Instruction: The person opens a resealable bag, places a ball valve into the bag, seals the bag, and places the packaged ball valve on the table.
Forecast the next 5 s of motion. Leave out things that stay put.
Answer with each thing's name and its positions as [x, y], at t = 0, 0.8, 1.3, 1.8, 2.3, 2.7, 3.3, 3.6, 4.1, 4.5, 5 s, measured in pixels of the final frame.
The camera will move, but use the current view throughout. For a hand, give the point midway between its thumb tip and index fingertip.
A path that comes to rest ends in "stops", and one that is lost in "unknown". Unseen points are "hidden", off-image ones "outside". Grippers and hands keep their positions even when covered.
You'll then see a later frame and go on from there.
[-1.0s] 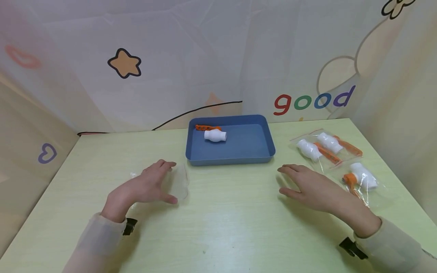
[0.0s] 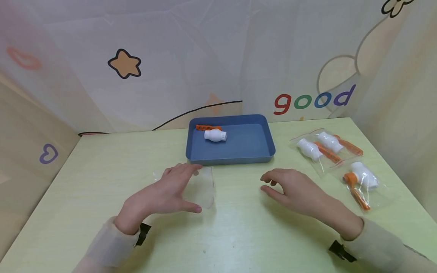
clear resealable plastic bag: [190, 189] [205, 193] [215, 194] [218, 195] [219, 192] stops
left hand: [205, 184] [219, 188] [227, 190] [230, 191] [226, 188] [224, 186] [223, 187] [223, 187] [224, 187] [222, 185] [219, 185]
right hand: [261, 183] [249, 191] [239, 191] [240, 191] [243, 186] [244, 179] [242, 184] [241, 182] [236, 182] [234, 182] [235, 189]

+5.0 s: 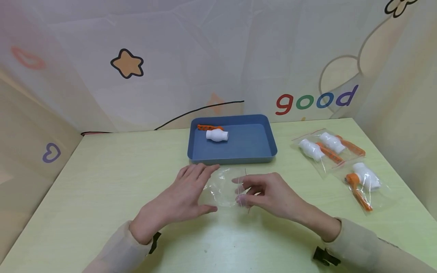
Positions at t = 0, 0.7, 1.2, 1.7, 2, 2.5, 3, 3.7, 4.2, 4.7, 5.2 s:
clear resealable plastic bag: [221, 189] [221, 190] [221, 190] [220, 189] [219, 187] [218, 190] [219, 192] [219, 196] stops
right hand: [236, 189] [234, 186] [232, 187] [233, 188] [239, 185] [244, 165] [239, 152] [228, 141] [229, 136] [226, 132] [224, 135]

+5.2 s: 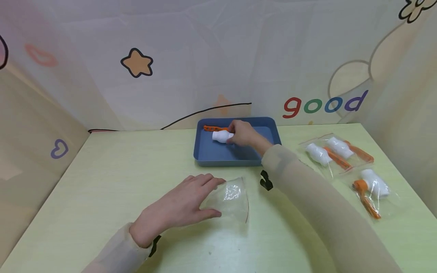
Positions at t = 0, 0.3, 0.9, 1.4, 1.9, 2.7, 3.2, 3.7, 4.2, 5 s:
clear resealable plastic bag: [223, 199] [223, 200] [225, 199] [225, 199] [221, 194] [210, 184] [205, 181] [204, 180] [206, 180] [211, 181]
white ball valve with orange handle: [222, 135] [222, 135] [226, 132] [230, 132] [235, 133] [243, 139] [248, 146] [254, 154] [250, 161] [244, 167]
left hand: [225, 194] [225, 194] [228, 195] [228, 193] [223, 187] [215, 177] [210, 173] [210, 171] [211, 172] [216, 174]
right hand: [230, 137] [229, 136] [233, 132] [238, 131] [243, 133] [252, 139] [258, 146] [264, 152] [260, 159] [254, 164]

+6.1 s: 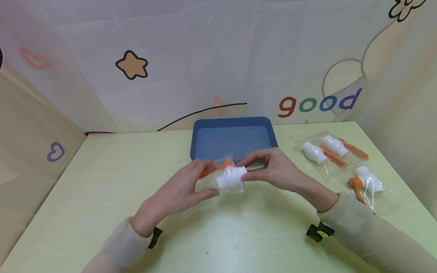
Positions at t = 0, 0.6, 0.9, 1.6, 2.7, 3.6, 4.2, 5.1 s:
clear resealable plastic bag: [213, 184] [216, 185] [217, 186] [219, 186] [216, 181] [224, 177] stops
white ball valve with orange handle: [229, 174] [226, 177] [224, 179] [221, 182] [214, 175] [223, 181] [230, 183] [229, 185]
left hand: [220, 176] [223, 178] [225, 178] [227, 179] [221, 174] [219, 163] [209, 158] [211, 162]
right hand: [241, 170] [239, 175] [238, 177] [234, 181] [243, 181] [241, 165] [246, 165] [252, 167]

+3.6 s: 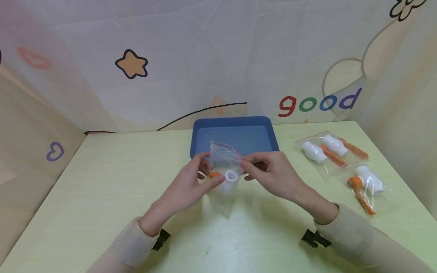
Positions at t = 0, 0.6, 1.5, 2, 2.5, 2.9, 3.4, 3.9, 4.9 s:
clear resealable plastic bag: [224, 177] [226, 175] [227, 178] [228, 179] [228, 181] [225, 182] [227, 183] [230, 184] [232, 186]
white ball valve with orange handle: [223, 181] [230, 183] [229, 185] [231, 187] [231, 187] [226, 189] [231, 189] [233, 191] [235, 192]
left hand: [219, 163] [209, 157] [211, 162] [213, 162] [216, 164] [218, 165] [221, 165] [226, 168] [228, 169]
right hand: [241, 165] [246, 165] [252, 166] [253, 167] [253, 167] [248, 170] [248, 171] [248, 173] [243, 171]

